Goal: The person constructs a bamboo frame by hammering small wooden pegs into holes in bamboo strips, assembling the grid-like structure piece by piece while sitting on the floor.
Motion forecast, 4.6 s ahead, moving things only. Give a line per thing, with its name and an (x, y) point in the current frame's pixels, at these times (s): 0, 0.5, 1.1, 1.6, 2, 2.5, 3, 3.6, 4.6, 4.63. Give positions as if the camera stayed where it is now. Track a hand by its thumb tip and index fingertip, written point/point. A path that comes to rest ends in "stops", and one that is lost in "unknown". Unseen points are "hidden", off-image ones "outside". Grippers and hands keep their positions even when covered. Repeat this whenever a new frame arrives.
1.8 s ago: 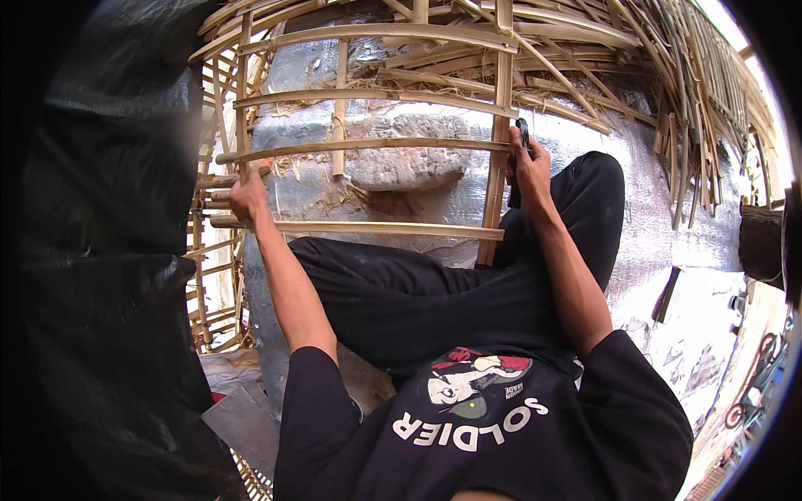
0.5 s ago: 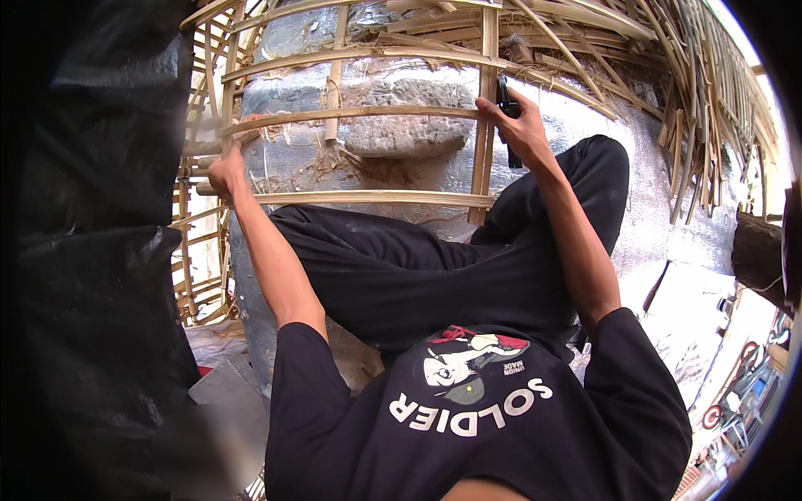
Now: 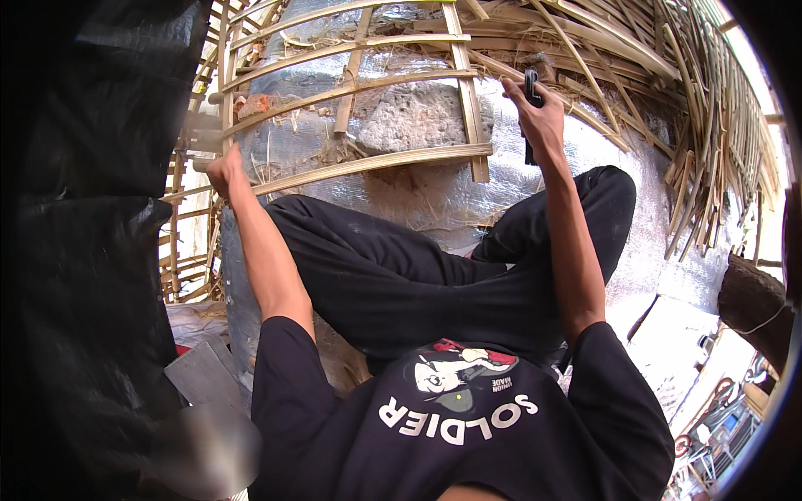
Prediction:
bamboo slat frame: (345, 69) (347, 58) (337, 23) outside outside (449, 2) (408, 30) (394, 54) (400, 43) (401, 43)
black claw hammer: (533, 103) (496, 155) (512, 130) (583, 111) hidden (480, 152) (471, 158) (483, 156) stops
left hand: (238, 141)/(221, 166) (239, 146)/(227, 164) (227, 132)/(221, 153) (231, 96)/(232, 106) outside (247, 149)/(293, 131) (376, 117)/(344, 106) (397, 127)/(388, 101) (306, 372)/(299, 374) (305, 372)/(299, 374)
right hand: (505, 83)/(508, 96) (468, 168)/(493, 165) (482, 132)/(500, 126) (558, 86)/(545, 94) unknown

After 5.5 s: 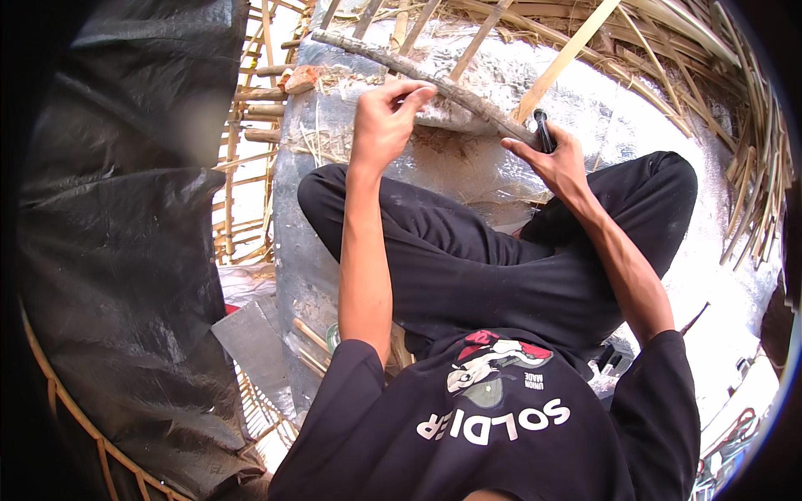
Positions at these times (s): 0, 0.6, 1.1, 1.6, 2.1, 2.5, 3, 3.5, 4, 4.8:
bamboo slat frame: (432, 31) (436, 54) (436, 59) (444, 67) (450, 66) (447, 63) (461, 61) (428, 39) (373, 62) (385, 57)
black claw hammer: (544, 133) (547, 133) (548, 133) (547, 130) (547, 131) (556, 131) (547, 136) (544, 138) (545, 113) (547, 111)
small nail: (422, 90) (432, 81) (435, 78) (438, 82) (443, 79) (491, 105) hidden hidden hidden hidden
left hand: (424, 95)/(428, 93) (440, 79)/(438, 77) (442, 76)/(440, 73) (445, 81)/(445, 76) (454, 83)/(451, 75) (497, 105)/(496, 99) (469, 46)/(468, 45) (472, 5)/(482, 11) (432, 13)/(439, 18) outside/(512, 4)
right hand: (509, 144)/(534, 149) (509, 144)/(533, 151) (509, 143)/(535, 153) (508, 142)/(530, 148) (511, 143)/(535, 151) (517, 147)/(549, 142) (517, 143)/(553, 141) (515, 144)/(550, 141) (525, 126)/(543, 111) (537, 125)/(545, 110)

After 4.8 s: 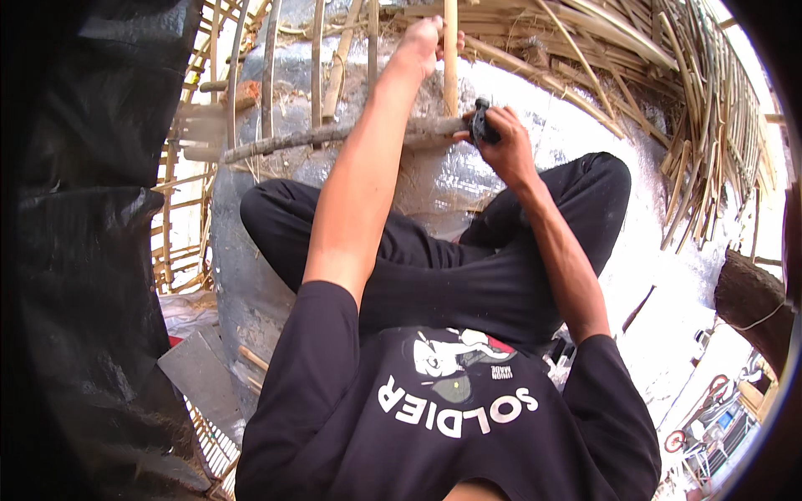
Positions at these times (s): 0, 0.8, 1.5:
bamboo slat frame: (332, 75) (337, 94) (335, 108)
small nail: hidden (420, 108) (448, 104)
left hand: (444, 20)/(455, 27) (426, 116)/(413, 109) (443, 101)/(450, 98)

